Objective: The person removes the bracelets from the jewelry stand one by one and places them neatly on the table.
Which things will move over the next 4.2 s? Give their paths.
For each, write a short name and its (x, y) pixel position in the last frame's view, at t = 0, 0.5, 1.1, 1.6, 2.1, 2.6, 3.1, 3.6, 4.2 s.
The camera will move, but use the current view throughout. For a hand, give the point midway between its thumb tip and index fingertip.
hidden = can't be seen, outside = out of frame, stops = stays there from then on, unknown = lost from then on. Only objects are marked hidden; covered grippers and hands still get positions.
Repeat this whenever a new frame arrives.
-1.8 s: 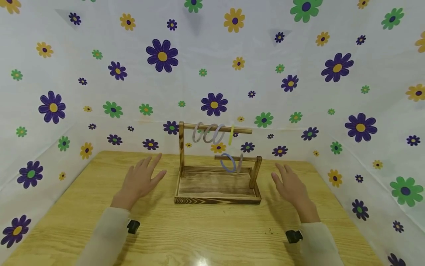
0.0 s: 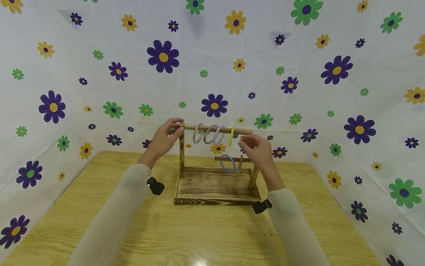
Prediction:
yellow bracelet: (231, 137) (231, 137) (231, 137) (231, 136) (232, 136) (236, 137) (239, 137) (244, 138) (249, 139)
right hand: (240, 140) (235, 139) (231, 138) (230, 139) (233, 139) (237, 139) (240, 139) (246, 139) (251, 139)

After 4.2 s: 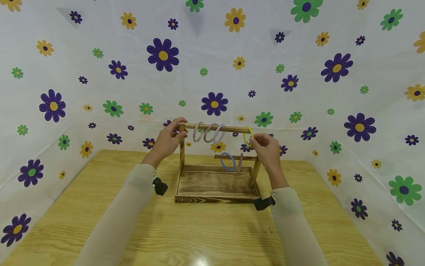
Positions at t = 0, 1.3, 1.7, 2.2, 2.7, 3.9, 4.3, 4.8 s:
yellow bracelet: (249, 137) (269, 148) (273, 155) (274, 164) (274, 171) (276, 183) (275, 186) (276, 190)
right hand: (251, 138) (270, 147) (274, 155) (275, 163) (275, 170) (277, 183) (276, 186) (276, 190)

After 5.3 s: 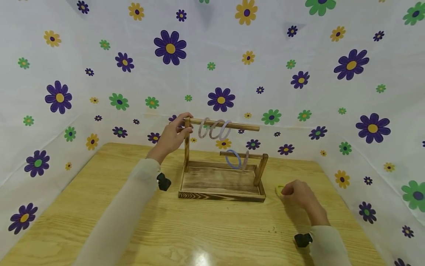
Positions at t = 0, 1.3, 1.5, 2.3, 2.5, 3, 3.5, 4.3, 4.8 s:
right hand: (282, 193) (280, 196) (280, 196) (280, 196) (280, 196) (280, 196) (281, 195) (271, 164) (252, 151)

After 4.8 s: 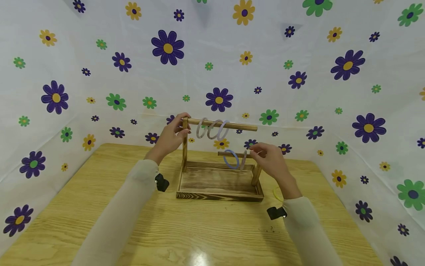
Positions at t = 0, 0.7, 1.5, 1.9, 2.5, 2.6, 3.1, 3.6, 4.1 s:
right hand: (250, 151) (231, 141) (223, 138) (221, 138) (219, 140) (220, 140) (221, 139) stops

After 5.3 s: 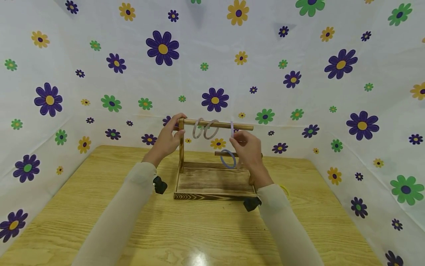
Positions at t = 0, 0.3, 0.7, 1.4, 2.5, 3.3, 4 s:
pale lavender bracelet: (232, 131) (236, 131) (239, 131) (251, 132) (275, 140) (281, 150) (284, 158)
right hand: (232, 137) (236, 138) (238, 137) (251, 137) (274, 144) (282, 154) (286, 160)

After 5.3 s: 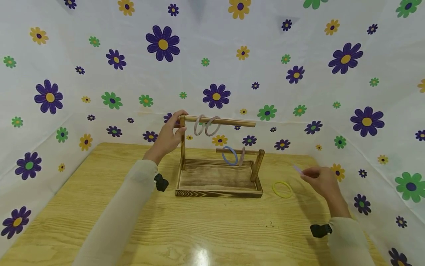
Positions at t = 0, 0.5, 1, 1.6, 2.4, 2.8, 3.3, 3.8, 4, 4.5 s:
pale lavender bracelet: (299, 171) (303, 176) (307, 182) (309, 185) (308, 186) stops
right hand: (300, 173) (304, 179) (308, 183) (309, 186) (308, 187) (307, 189) (305, 190) stops

